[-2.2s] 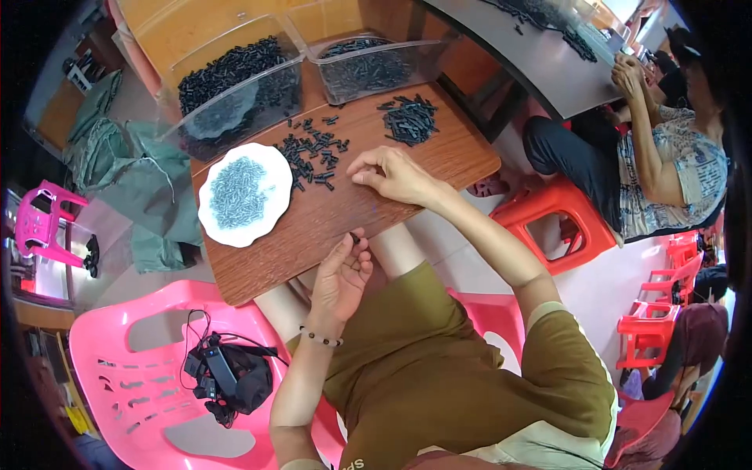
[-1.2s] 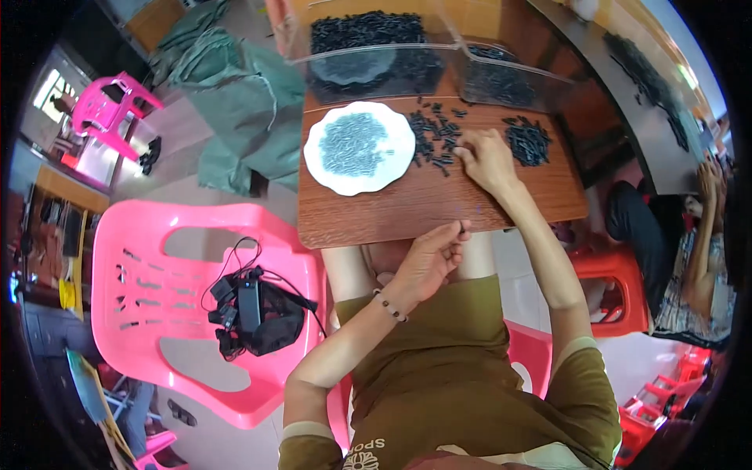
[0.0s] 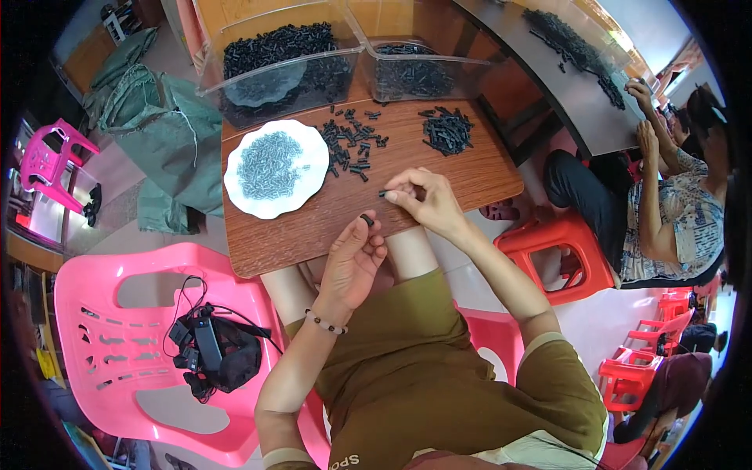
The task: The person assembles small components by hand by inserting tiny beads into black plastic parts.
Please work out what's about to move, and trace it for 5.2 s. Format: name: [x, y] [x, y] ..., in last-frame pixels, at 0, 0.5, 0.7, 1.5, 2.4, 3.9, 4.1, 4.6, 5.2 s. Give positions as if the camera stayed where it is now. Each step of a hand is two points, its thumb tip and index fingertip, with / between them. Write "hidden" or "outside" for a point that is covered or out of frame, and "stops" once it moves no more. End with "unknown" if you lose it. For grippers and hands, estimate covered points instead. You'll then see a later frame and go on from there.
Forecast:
small black plastic shell: [367, 220] [366, 221] [366, 220] [367, 220] [370, 230] [379, 225] [381, 226] [383, 230] [384, 232]
small black plastic piece: hidden hidden hidden [391, 205] [368, 222] [388, 234] stops
left hand: [358, 223]/[370, 214] [357, 222]/[369, 215] [357, 222]/[370, 216] [358, 222]/[369, 216] [364, 229]/[370, 218] [372, 228]/[382, 218] [373, 230]/[384, 222] [376, 233]/[388, 223] [381, 238]/[388, 229]
right hand: [390, 198]/[392, 193] [386, 167]/[385, 159] [379, 157]/[376, 148] [400, 201]/[385, 194] [380, 231]/[377, 223] [396, 246]/[397, 234] [399, 245]/[401, 238] stops

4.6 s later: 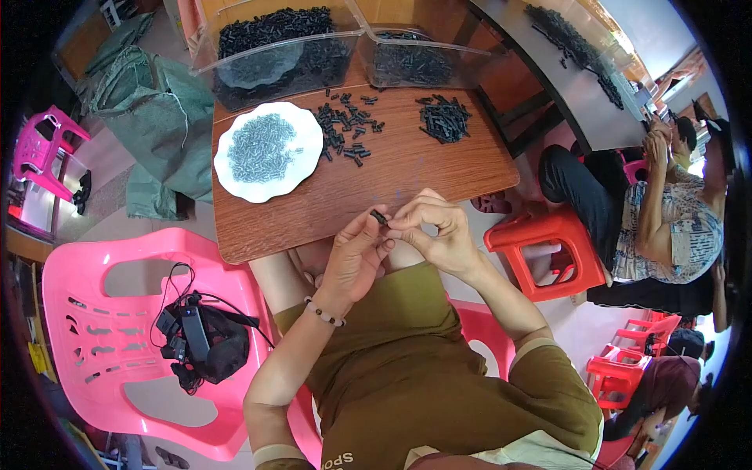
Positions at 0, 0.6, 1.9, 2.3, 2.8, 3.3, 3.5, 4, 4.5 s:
small black plastic shell: [377, 216] [378, 219] [379, 222] [381, 223] [384, 225] [390, 228] [393, 230] [394, 231] [397, 239]
small black plastic piece: [384, 222] [384, 225] [384, 229] [385, 227] [388, 231] [394, 233] [396, 235] [396, 235] [400, 243]
left hand: [370, 220]/[382, 209] [374, 224]/[382, 216] [365, 218]/[383, 217] [368, 219]/[385, 217] [371, 217]/[387, 218] [381, 227]/[397, 224] [381, 228]/[396, 225] [385, 229]/[399, 226] [384, 239]/[400, 238]
right hand: [395, 233]/[398, 228] [397, 233]/[396, 229] [395, 238]/[400, 234] [396, 237]/[399, 233] [400, 239]/[398, 232] [402, 241]/[404, 233] [403, 242]/[405, 233] [406, 240]/[409, 234] [405, 254]/[388, 219]

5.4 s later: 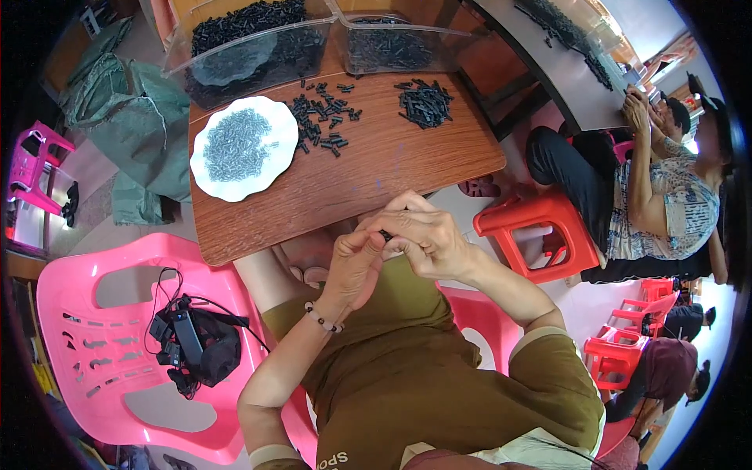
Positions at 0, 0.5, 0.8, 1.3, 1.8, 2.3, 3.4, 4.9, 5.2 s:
small black plastic shell: [385, 235] [374, 226] [377, 227] [384, 230] [381, 223] [378, 218] [405, 11] hidden hidden
small black plastic piece: [387, 236] [377, 230] [381, 230] [386, 232] [384, 225] [380, 220] hidden hidden hidden
left hand: [374, 237]/[384, 235] [360, 219]/[381, 218] [363, 221]/[383, 219] [375, 230]/[389, 229] [369, 222]/[385, 216] [364, 222]/[379, 206] [350, 214]/[364, 201] [352, 215]/[367, 206] [357, 216]/[370, 207]
right hand: [395, 243]/[377, 224] [388, 243]/[372, 201] [388, 243]/[375, 202] [393, 243]/[384, 217] [393, 238]/[385, 205] [393, 234]/[400, 211] [407, 9]/[416, 14] [354, 145]/[352, 136] [352, 147]/[353, 139]

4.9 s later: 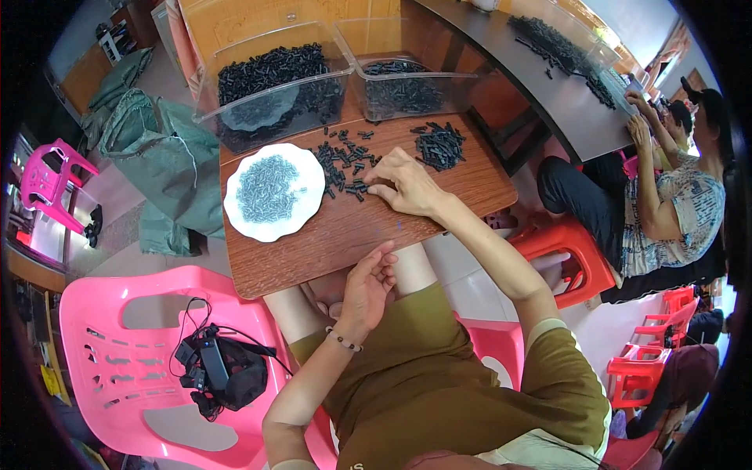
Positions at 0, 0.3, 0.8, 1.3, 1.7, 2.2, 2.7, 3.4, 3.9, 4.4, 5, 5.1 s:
small black plastic shell: hidden hidden [380, 228] [374, 244] [366, 242] [366, 245] [370, 245] hidden hidden [360, 238] stops
tiny silvery bead: hidden hidden hidden hidden hidden hidden hidden hidden hidden [319, 206] [363, 243] [362, 243]
left hand: [377, 254]/[390, 245] [381, 255]/[393, 246] [363, 244]/[365, 227] [369, 248]/[372, 233] [357, 243]/[366, 236] [357, 244]/[366, 240] [362, 246]/[371, 242] [371, 241]/[377, 238] [371, 241]/[378, 237] [352, 242]/[361, 236] stops
right hand: [377, 189]/[375, 181] [375, 191]/[376, 183] [387, 225]/[380, 228] [384, 242]/[379, 247] [390, 193]/[393, 194] [375, 170]/[374, 164] [300, 196]/[304, 184] [295, 198]/[295, 191] [289, 184]/[290, 179] [329, 205]/[326, 198] [371, 249]/[369, 239] [371, 248]/[369, 238]

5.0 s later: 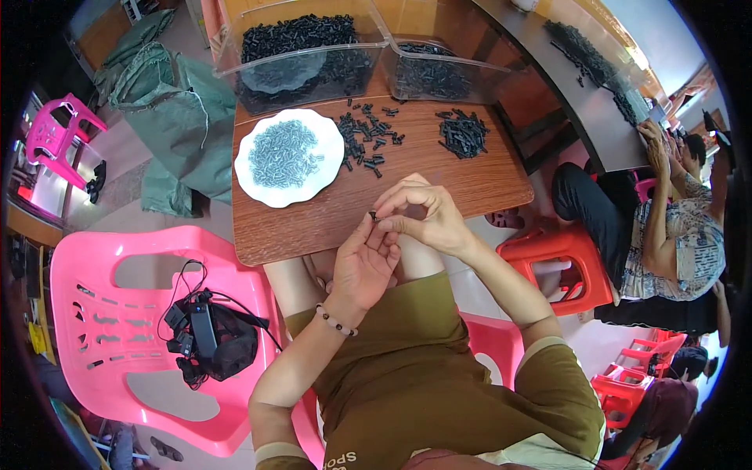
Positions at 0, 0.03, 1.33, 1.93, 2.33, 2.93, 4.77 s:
small black plastic shell: [372, 215] [372, 216] [378, 223] [366, 211] [374, 216] [381, 221] [392, 234]
small black plastic piece: hidden hidden [378, 174] [384, 195] [393, 225] [390, 226] [395, 238]
left hand: [364, 219]/[376, 217] [364, 218]/[376, 217] [369, 223]/[378, 216] [358, 215]/[367, 205] [367, 222]/[373, 208] [375, 225]/[381, 215] [382, 233]/[394, 231]
right hand: [385, 227]/[384, 216] [385, 226]/[384, 216] [392, 179]/[400, 171] [389, 202]/[394, 194] [398, 237]/[401, 228] [397, 239]/[401, 231] [406, 243]/[409, 238]

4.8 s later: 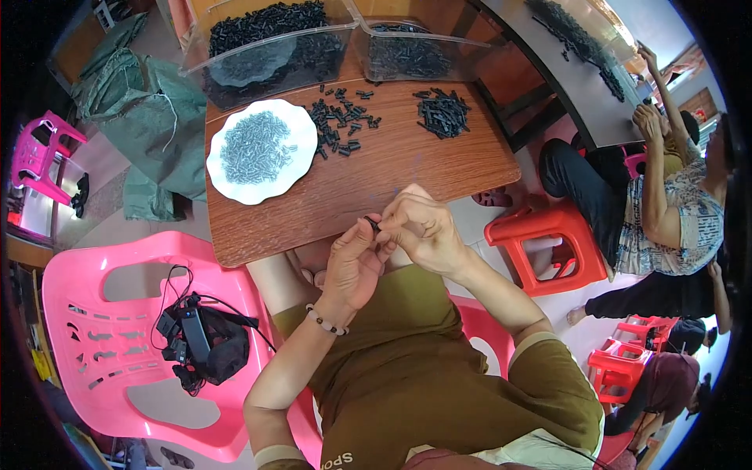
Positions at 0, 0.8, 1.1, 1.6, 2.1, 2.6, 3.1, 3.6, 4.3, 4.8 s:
small black plastic shell: [372, 223] [382, 234] [385, 235] [380, 227] [384, 227] [383, 230] [377, 221] [380, 207] hidden hidden
small black plastic piece: [376, 228] [385, 238] [387, 237] [383, 230] [388, 231] [386, 233] [380, 224] [382, 208] hidden hidden
left hand: [361, 223]/[375, 220] [374, 237]/[380, 236] [375, 237]/[384, 234] [368, 231]/[377, 226] [371, 231]/[384, 227] [375, 233]/[385, 230] [368, 228]/[380, 213] [367, 219]/[379, 204] [366, 217]/[380, 207] [362, 219]/[376, 214]
right hand: [388, 233]/[390, 227] [400, 242]/[374, 224] [398, 240]/[374, 225] [389, 248]/[369, 213] [390, 243]/[374, 218] [388, 242]/[375, 220] [392, 238]/[397, 214] [390, 215]/[398, 210] [412, 45]/[412, 43] [363, 151]/[362, 144]

